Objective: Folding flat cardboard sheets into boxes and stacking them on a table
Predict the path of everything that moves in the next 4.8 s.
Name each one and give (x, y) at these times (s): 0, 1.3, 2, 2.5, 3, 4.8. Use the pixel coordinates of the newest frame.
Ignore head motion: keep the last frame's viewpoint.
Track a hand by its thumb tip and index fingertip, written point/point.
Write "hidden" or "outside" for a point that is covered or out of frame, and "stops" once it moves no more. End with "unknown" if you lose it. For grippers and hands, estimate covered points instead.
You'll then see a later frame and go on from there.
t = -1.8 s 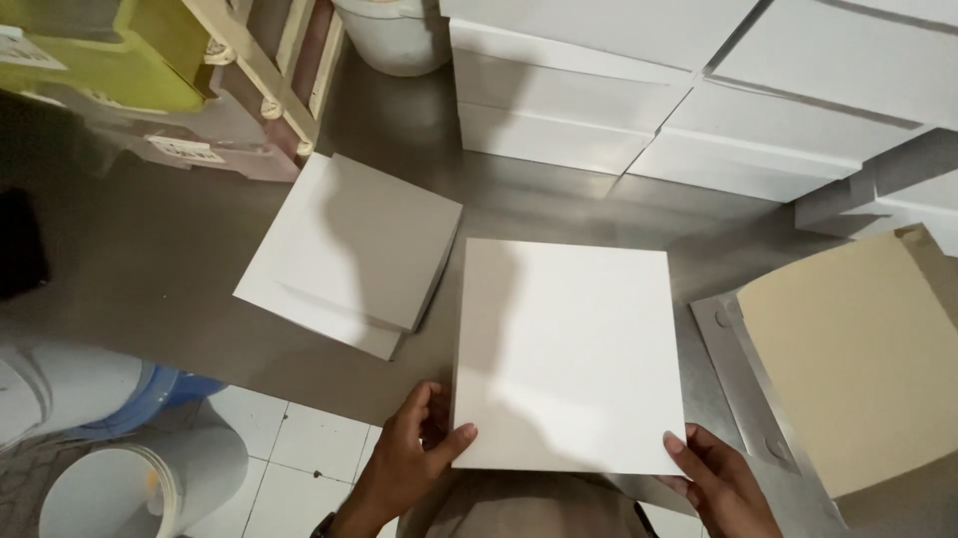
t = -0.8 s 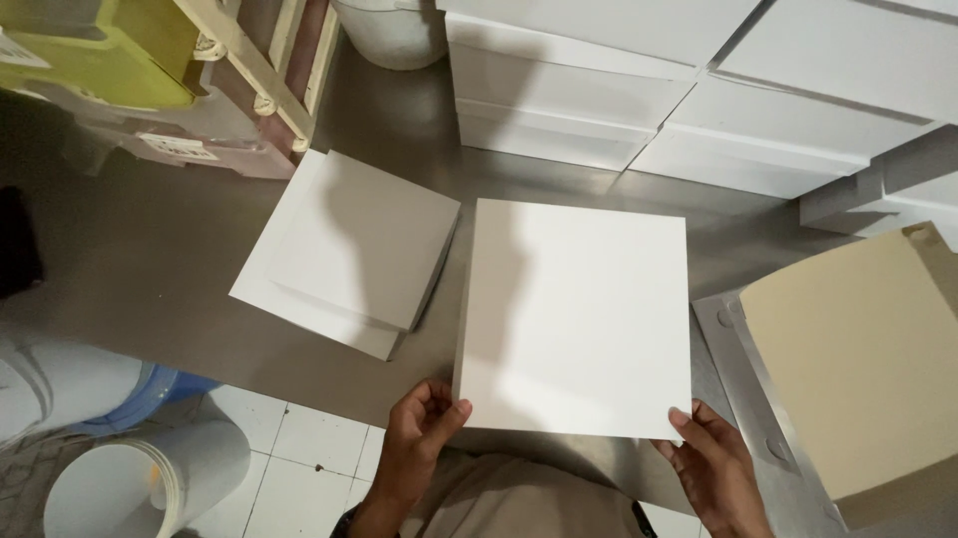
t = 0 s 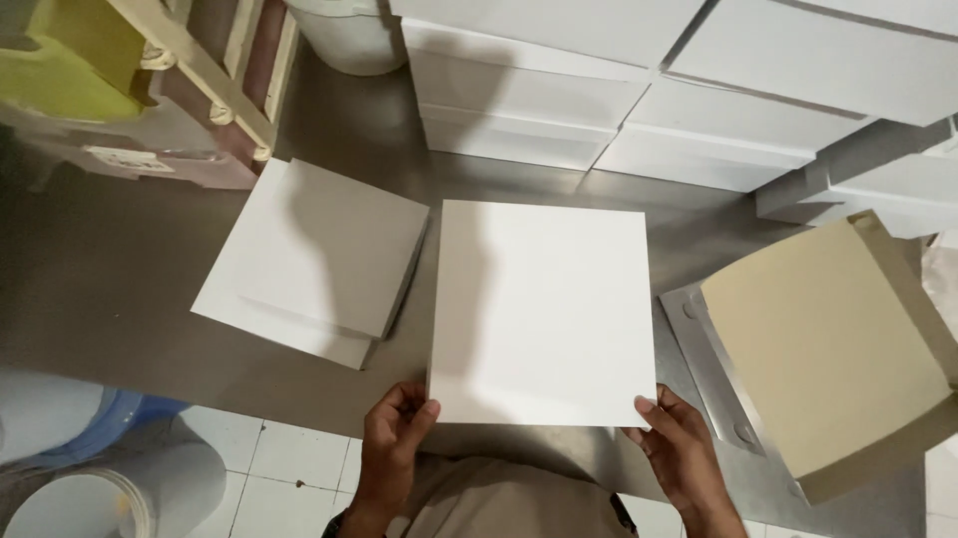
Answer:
white lidded cardboard box: (542, 312) (559, 263) (555, 264) (550, 262) (547, 264) (523, 336)
left hand: (435, 403)/(431, 400) (458, 355)/(448, 371) (463, 359)/(439, 382) (464, 362)/(439, 379) (462, 360)/(422, 287) unknown
right hand: (640, 401)/(629, 393) (659, 339)/(651, 339) (654, 331)/(647, 337) (652, 327)/(653, 337) (651, 323)/(655, 307) (660, 370)/(616, 348)

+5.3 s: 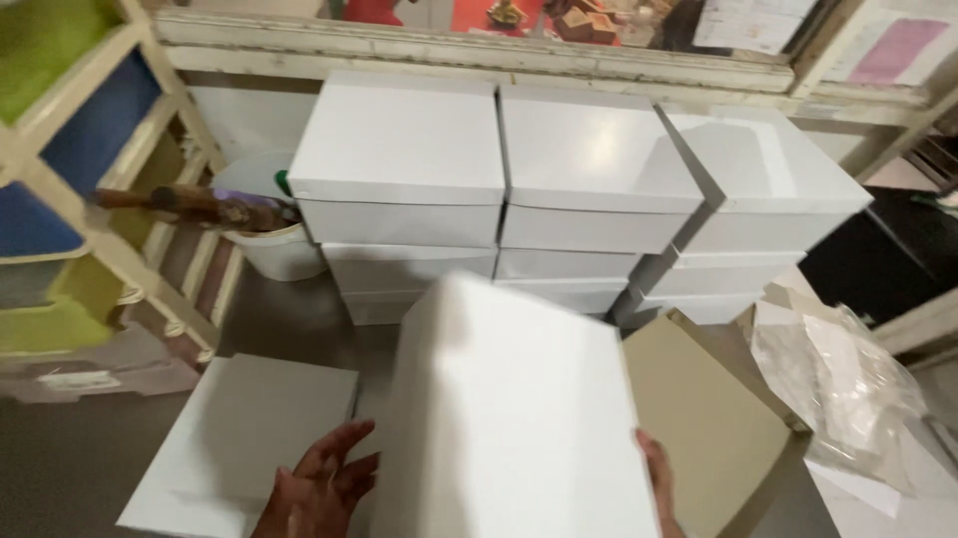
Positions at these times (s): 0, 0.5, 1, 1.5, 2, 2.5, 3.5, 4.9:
white lidded cardboard box: (512, 418) (594, 348) (529, 167) (395, 32) (468, 68) (398, 93) stops
left hand: (281, 454)/(354, 425) (432, 426)/(455, 364) (377, 220)/(379, 170) (196, 54)/(200, 40) (286, 54)/(285, 45) (225, 51)/(273, 54) (281, 100)/(273, 71) (339, 208)/(296, 174)
right hand: (617, 477)/(602, 475) (658, 466)/(634, 452) (674, 169)/(608, 169) (601, 117)/(583, 72) (573, 114)/(654, 8) (450, 113)/(520, 31) (484, 149)/(505, 107) (583, 222)/(565, 172)

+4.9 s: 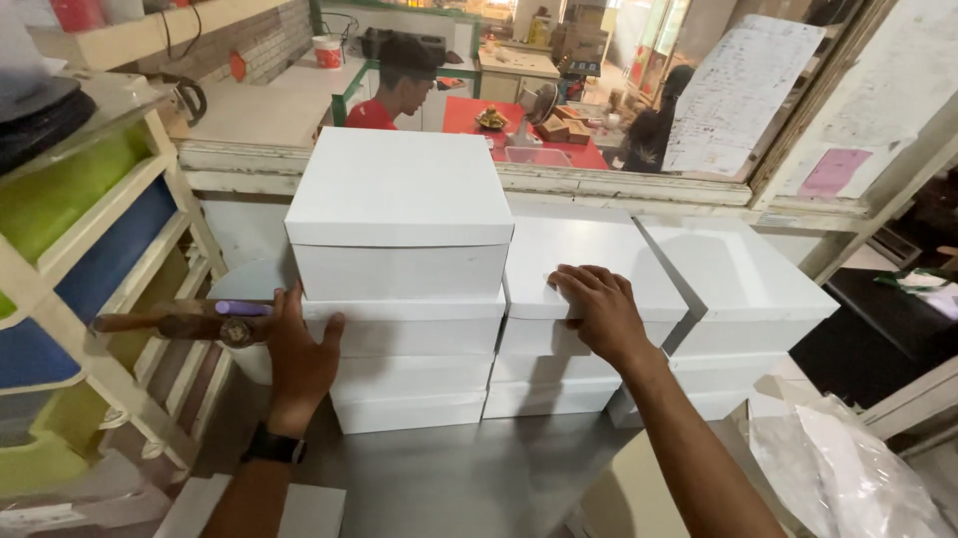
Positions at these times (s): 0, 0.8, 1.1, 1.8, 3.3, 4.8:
left hand: (339, 316)/(299, 285) (492, 396)/(459, 355) (533, 400)/(494, 355) (541, 401)/(500, 373) (539, 412)/(486, 385) (554, 373)/(537, 354)
right hand: (572, 324)/(553, 279) (615, 367)/(625, 367) (626, 354)/(634, 363) (605, 375)/(620, 366) (601, 392)/(601, 384) (626, 348)/(631, 355)

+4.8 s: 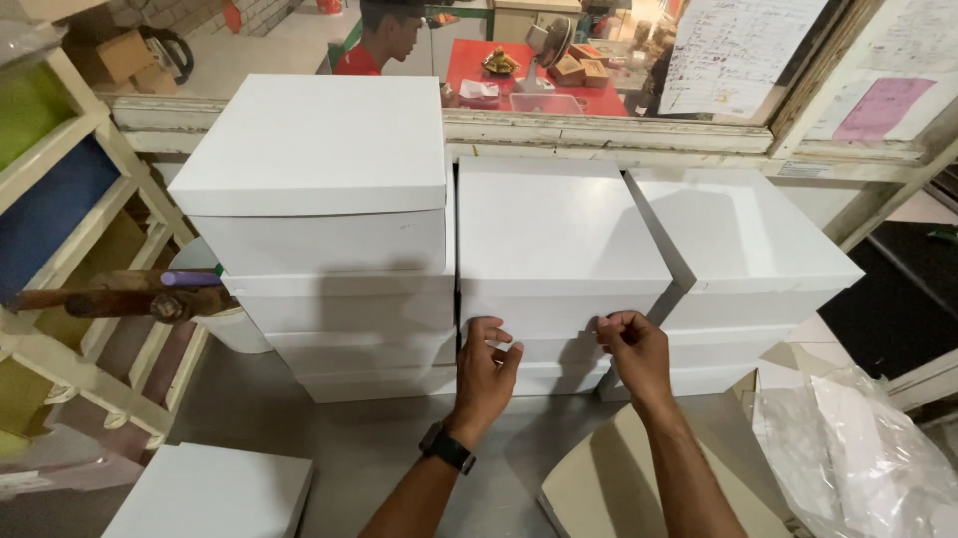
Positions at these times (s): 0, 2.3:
left hand: (515, 346)/(499, 325) outside
right hand: (599, 320)/(605, 327) outside

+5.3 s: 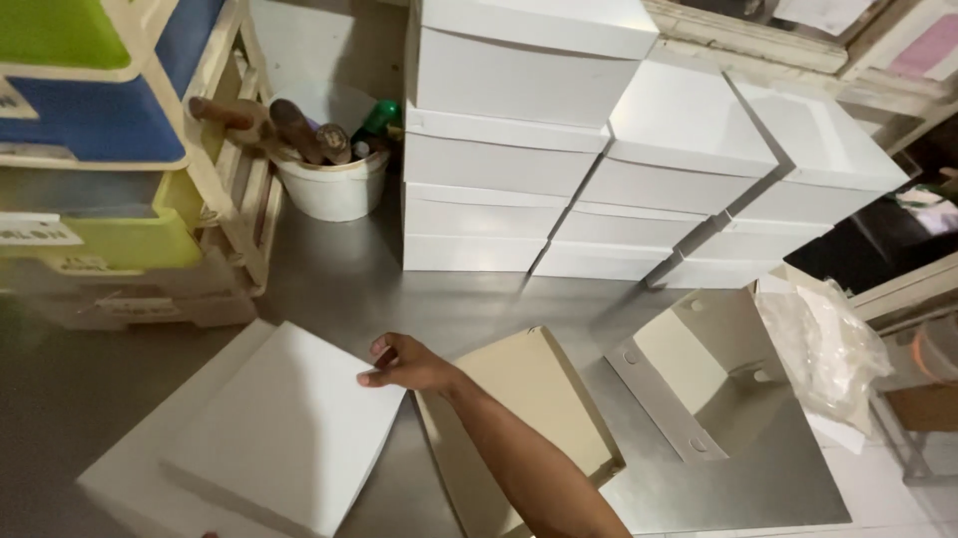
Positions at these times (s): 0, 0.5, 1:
smaller white folded cardboard piece: (287, 426) (358, 400) (369, 454)
larger white square cardboard piece: hidden (63, 494) (580, 431)
right hand: (360, 381)/(374, 355) (418, 351)/(429, 341) (713, 405)/(686, 349)

